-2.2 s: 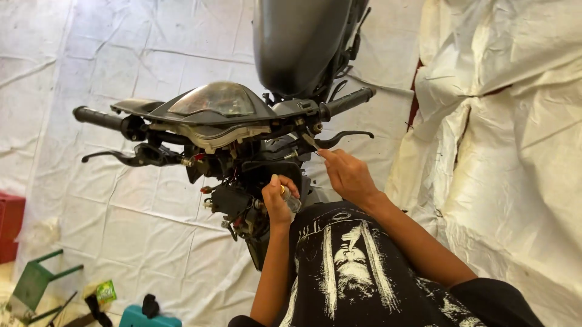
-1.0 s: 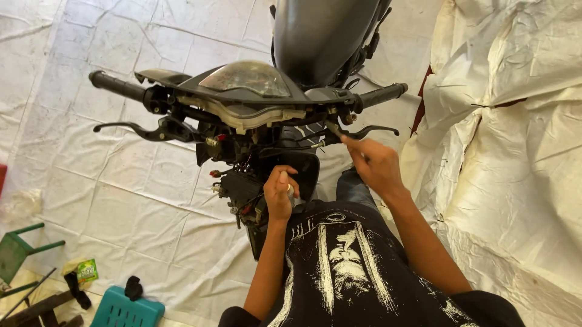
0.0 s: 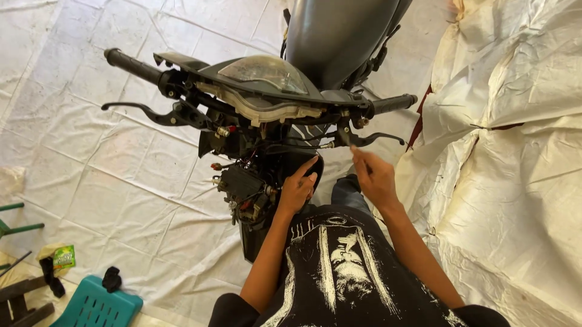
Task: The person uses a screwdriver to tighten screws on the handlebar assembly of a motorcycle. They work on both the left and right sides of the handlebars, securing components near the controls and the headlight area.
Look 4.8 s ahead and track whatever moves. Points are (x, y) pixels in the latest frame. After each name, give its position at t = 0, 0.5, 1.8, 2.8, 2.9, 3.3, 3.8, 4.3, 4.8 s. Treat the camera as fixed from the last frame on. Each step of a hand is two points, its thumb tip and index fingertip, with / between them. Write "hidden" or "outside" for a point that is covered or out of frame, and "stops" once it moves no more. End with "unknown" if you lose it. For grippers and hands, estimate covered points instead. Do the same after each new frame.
small toothbrush-like brush: (351, 144) (348, 143) (361, 139) (350, 139) (343, 132) (348, 130) (353, 145) (345, 158) (355, 150)
small clear bottle with gold top: (310, 193) (311, 188) (314, 174) (315, 174) (317, 175) (316, 173) (315, 184) (318, 183) (314, 185)
left hand: (314, 175)/(317, 161) (317, 178)/(326, 168) (328, 168)/(321, 138) (327, 171)/(318, 139) (329, 172)/(319, 139) (329, 170)/(321, 137) (325, 168)/(321, 137) (325, 167)/(321, 137) (319, 170)/(313, 140)
right hand: (355, 157)/(349, 152) (351, 156)/(347, 147) (365, 146)/(364, 141) (360, 148)/(354, 145) (362, 139)/(354, 139) (357, 132)/(355, 137) (362, 160)/(358, 152) (349, 173)/(346, 164) (354, 166)/(353, 156)

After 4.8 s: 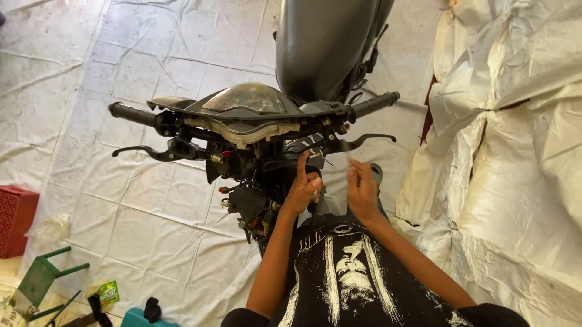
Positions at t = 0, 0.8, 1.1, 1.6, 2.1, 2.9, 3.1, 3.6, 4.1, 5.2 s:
small toothbrush-like brush: (348, 154) (342, 157) (347, 155) (358, 154) (349, 158) (354, 157) (359, 158) (375, 148) (345, 154) (365, 152)
small clear bottle with gold top: (316, 194) (315, 192) (314, 191) (311, 189) (312, 190) (315, 188) (314, 189) (310, 186) (302, 179) (300, 178)
left hand: (318, 179)/(308, 151) (320, 180)/(307, 151) (321, 178)/(308, 150) (319, 179)/(305, 150) (321, 180)/(307, 151) (328, 181)/(318, 180) (325, 180)/(318, 186) (320, 179)/(309, 158) (312, 171)/(296, 148) (309, 171)/(291, 148)
right hand: (350, 170)/(348, 160) (346, 169)/(344, 160) (349, 168)/(346, 163) (362, 166)/(357, 165) (352, 170)/(347, 168) (358, 170)/(353, 170) (363, 170)/(356, 169) (374, 162)/(369, 159) (348, 167)/(345, 167) (366, 156)/(359, 157)

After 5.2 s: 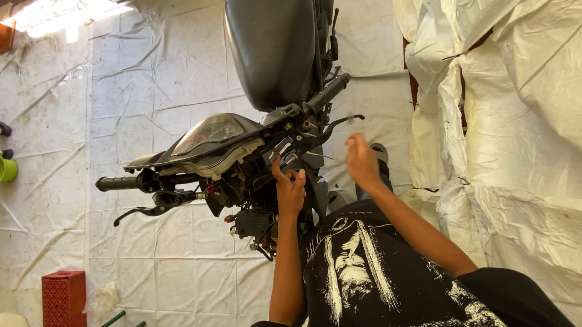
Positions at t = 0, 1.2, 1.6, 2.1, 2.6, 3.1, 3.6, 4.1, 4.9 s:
small toothbrush-like brush: (350, 138) (344, 133) (353, 132) (373, 121) (370, 113) (353, 112) (342, 109) (339, 102) (341, 102)
small clear bottle with gold top: (295, 183) (302, 183) (302, 182) (302, 182) (303, 182) (303, 180) (336, 151) (337, 139) (333, 136)
left hand: (300, 173)/(278, 157) (311, 172)/(281, 156) (311, 171)/(283, 155) (312, 173)/(287, 152) (314, 172)/(290, 151) (301, 168)/(282, 153) (337, 137)/(340, 144) (327, 128)/(338, 136) (317, 124)/(333, 133)
right hand: (352, 141)/(346, 145) (347, 142)/(341, 149) (355, 139)/(351, 144) (377, 131)/(372, 138) (378, 119)/(389, 125) (360, 104)/(374, 112) (347, 100)/(356, 109) (344, 93)/(348, 101) (349, 94)/(353, 103)

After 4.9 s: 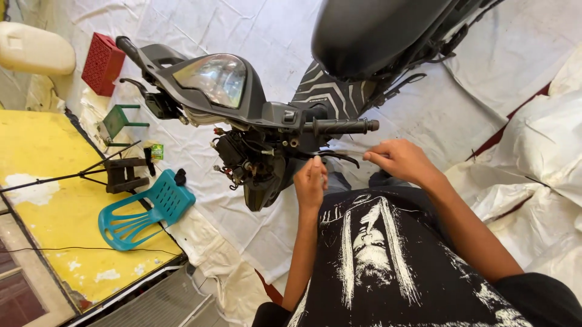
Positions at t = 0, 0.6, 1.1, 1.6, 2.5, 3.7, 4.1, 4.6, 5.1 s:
small toothbrush-like brush: (358, 154) (355, 158) (372, 173) (370, 173) (371, 169) (349, 159) (339, 163) (326, 160) (344, 162)
small clear bottle with gold top: (322, 180) (313, 175) (311, 176) (315, 176) (319, 178) (320, 179) (321, 178) (319, 181) (307, 193)
left hand: (318, 160)/(327, 175) (325, 164)/(317, 172) (322, 165)/(318, 175) (329, 166)/(317, 175) (333, 167)/(317, 174) (334, 170)/(323, 178) (334, 171)/(323, 176) (330, 174)/(326, 181) (316, 184)/(315, 193)
right hand: (368, 156)/(369, 161) (363, 162)/(359, 163) (380, 181)/(377, 188) (373, 179)/(384, 191) (376, 176)/(381, 184) (360, 163)/(371, 165) (348, 165)/(363, 165) (335, 163)/(343, 165) (352, 170)/(365, 172)

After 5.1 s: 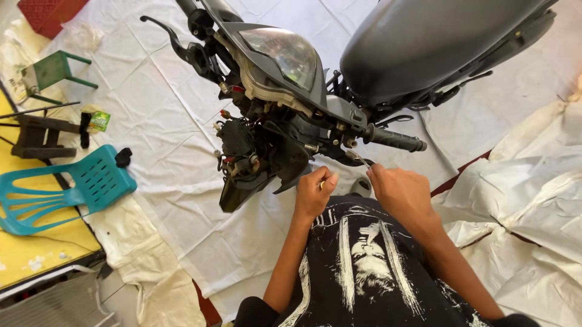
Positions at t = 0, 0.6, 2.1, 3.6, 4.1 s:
small clear bottle with gold top: (322, 184) (294, 179) (278, 196) (283, 197) (283, 195)
left hand: (338, 176)/(328, 187) (306, 177)/(299, 184) (292, 193)/(292, 201) (297, 198)/(296, 199) (298, 196)/(297, 197)
right hand: (373, 171)/(380, 177) (376, 184)/(377, 177) (352, 186)/(353, 181) (356, 183)/(349, 180) (366, 181)/(353, 178)

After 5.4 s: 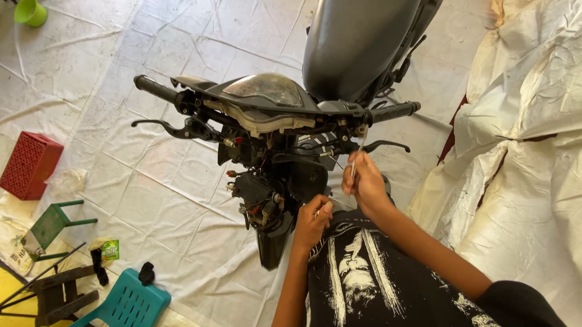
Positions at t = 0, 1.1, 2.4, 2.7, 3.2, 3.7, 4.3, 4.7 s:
small toothbrush-like brush: (359, 151) (354, 151) (370, 143) (363, 134) (340, 135) (339, 146) (344, 142) (347, 143)
small clear bottle with gold top: (320, 213) (324, 220) (330, 154) (331, 153) (333, 175) (315, 175) (320, 179) (322, 179)
left hand: (329, 204)/(334, 209) (314, 192)/(331, 212) (325, 148)/(335, 167) (326, 144)/(336, 161) (320, 160)/(334, 171) (322, 160)/(298, 148) (335, 175)/(316, 148) (336, 175)/(315, 150)
right hand: (360, 154)/(351, 159) (356, 153)/(345, 160) (374, 149)/(365, 157) (375, 142)/(366, 153) (353, 145)/(346, 148) (347, 151)/(339, 163) (349, 144)/(344, 162) (349, 148)/(358, 165)

